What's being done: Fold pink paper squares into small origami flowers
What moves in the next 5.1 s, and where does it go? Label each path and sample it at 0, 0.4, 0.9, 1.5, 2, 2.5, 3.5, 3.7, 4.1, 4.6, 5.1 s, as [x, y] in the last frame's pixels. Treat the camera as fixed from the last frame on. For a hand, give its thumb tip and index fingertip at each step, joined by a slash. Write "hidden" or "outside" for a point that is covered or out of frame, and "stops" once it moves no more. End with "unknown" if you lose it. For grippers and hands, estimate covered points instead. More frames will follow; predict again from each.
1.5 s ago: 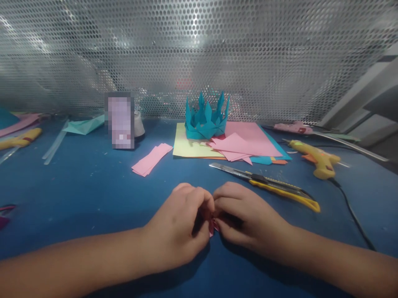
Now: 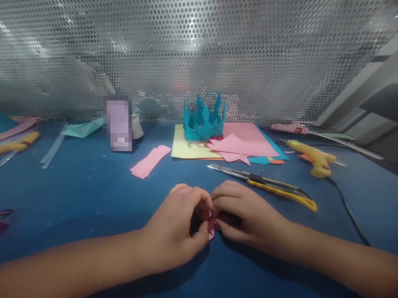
pink folded origami flower: [211, 225] [205, 194] [213, 199] [215, 199] [210, 204] [206, 208] [209, 203] [211, 204] [212, 206] [212, 207] [212, 212]
left hand: [204, 221]/[209, 216] [202, 196]/[200, 195] [205, 204]/[222, 211] [208, 210]/[224, 212] [202, 208]/[205, 211] [200, 214]/[203, 215] [202, 203]/[205, 211] [204, 204]/[205, 212] [206, 207]/[210, 213] [207, 208]/[216, 213] [207, 211]/[216, 216]
right hand: [216, 217]/[215, 224] [216, 195]/[219, 173] [214, 194]/[212, 176] [214, 193]/[211, 173] [212, 204]/[208, 186] [214, 205]/[209, 207] [212, 200]/[212, 198] [212, 202]/[213, 198] [215, 206]/[216, 198] [209, 205]/[212, 201] [209, 212]/[214, 209]

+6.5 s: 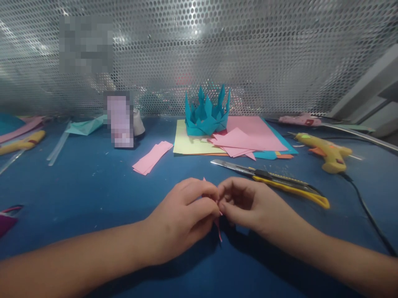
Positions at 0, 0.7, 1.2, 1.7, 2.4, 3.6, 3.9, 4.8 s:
pink folded origami flower: [219, 215] [220, 215] [220, 214] [217, 205] [218, 212] [214, 210] [216, 206] [216, 208]
left hand: [213, 212]/[219, 218] [210, 213]/[219, 218] [211, 212]/[218, 216] [208, 206]/[218, 209] [209, 209]/[218, 215] [222, 219]/[221, 227] [210, 210]/[219, 217] [210, 206]/[217, 212]
right hand: [215, 212]/[219, 203] [215, 212]/[220, 212] [226, 207]/[220, 214] [224, 200]/[217, 201] [226, 210]/[218, 214] [230, 215]/[225, 220] [224, 207]/[220, 210] [227, 207]/[222, 207]

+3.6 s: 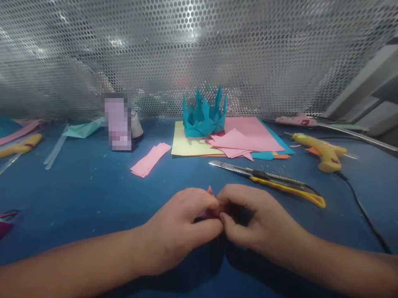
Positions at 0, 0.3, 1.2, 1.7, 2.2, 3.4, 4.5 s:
left hand: [220, 221]/[218, 229] [208, 212]/[217, 219] [208, 208]/[214, 214] [206, 208]/[212, 213] [208, 208]/[214, 214] [207, 210]/[213, 217] [206, 206]/[212, 215]
right hand: [228, 217]/[223, 222] [221, 209]/[218, 212] [224, 209]/[219, 208] [224, 206]/[212, 208] [222, 203]/[213, 210] [220, 208]/[214, 212] [221, 204]/[215, 209]

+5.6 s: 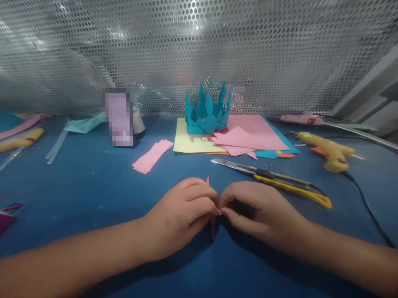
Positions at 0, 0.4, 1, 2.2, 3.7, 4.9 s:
pink folded origami flower: [216, 214] [215, 211] [214, 214] [215, 213] [211, 203] [216, 217]
left hand: [215, 209]/[220, 219] [212, 205]/[218, 215] [209, 209]/[216, 217] [214, 207]/[220, 218] [214, 201]/[212, 197] [213, 197]/[208, 205]
right hand: [226, 209]/[226, 217] [223, 205]/[221, 211] [231, 206]/[220, 210] [223, 206]/[220, 213] [223, 203]/[223, 207] [222, 206]/[219, 211]

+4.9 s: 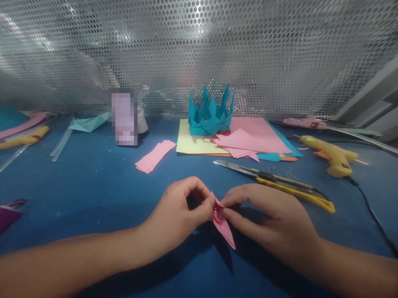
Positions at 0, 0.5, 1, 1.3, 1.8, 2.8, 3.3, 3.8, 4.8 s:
pink folded origami flower: [220, 217] [219, 211] [218, 206] [218, 207] [217, 210] [216, 210] [216, 212] [214, 210] [216, 214]
left hand: [216, 197]/[212, 205] [219, 193]/[215, 197] [217, 189]/[213, 192] [218, 189]/[214, 193] [221, 197]/[217, 194] [220, 199]/[216, 195] [221, 201]/[217, 199] [220, 200]/[216, 196] [222, 203]/[218, 200]
right hand: [226, 206]/[223, 211] [227, 203]/[221, 208] [226, 198]/[220, 200] [222, 197]/[221, 204] [220, 200]/[222, 199] [217, 200]/[220, 197] [217, 206]/[230, 194] [215, 206]/[220, 206] [215, 205]/[223, 203]

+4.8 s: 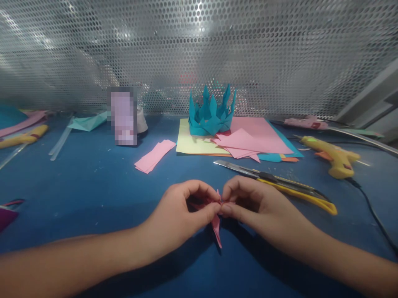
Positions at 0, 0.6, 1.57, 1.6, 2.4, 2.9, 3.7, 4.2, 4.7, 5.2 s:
pink folded origami flower: [216, 216] [215, 220] [216, 222] [216, 222] [214, 222] [212, 210] [212, 211] [212, 212] [208, 210] [206, 210]
left hand: [223, 205]/[218, 201] [224, 209]/[219, 205] [228, 203]/[218, 200] [228, 203]/[218, 200] [227, 207]/[216, 202] [221, 218]/[219, 206] [225, 216]/[222, 206] [228, 222]/[221, 209] [217, 214]/[217, 206] [213, 214]/[212, 207]
right hand: [216, 207]/[224, 205] [216, 213]/[226, 208] [227, 205]/[227, 212] [227, 206]/[225, 211] [230, 211]/[220, 214] [225, 209]/[224, 213] [226, 204]/[227, 213] [223, 203]/[225, 212] [221, 202]/[222, 209] [218, 206]/[219, 214]

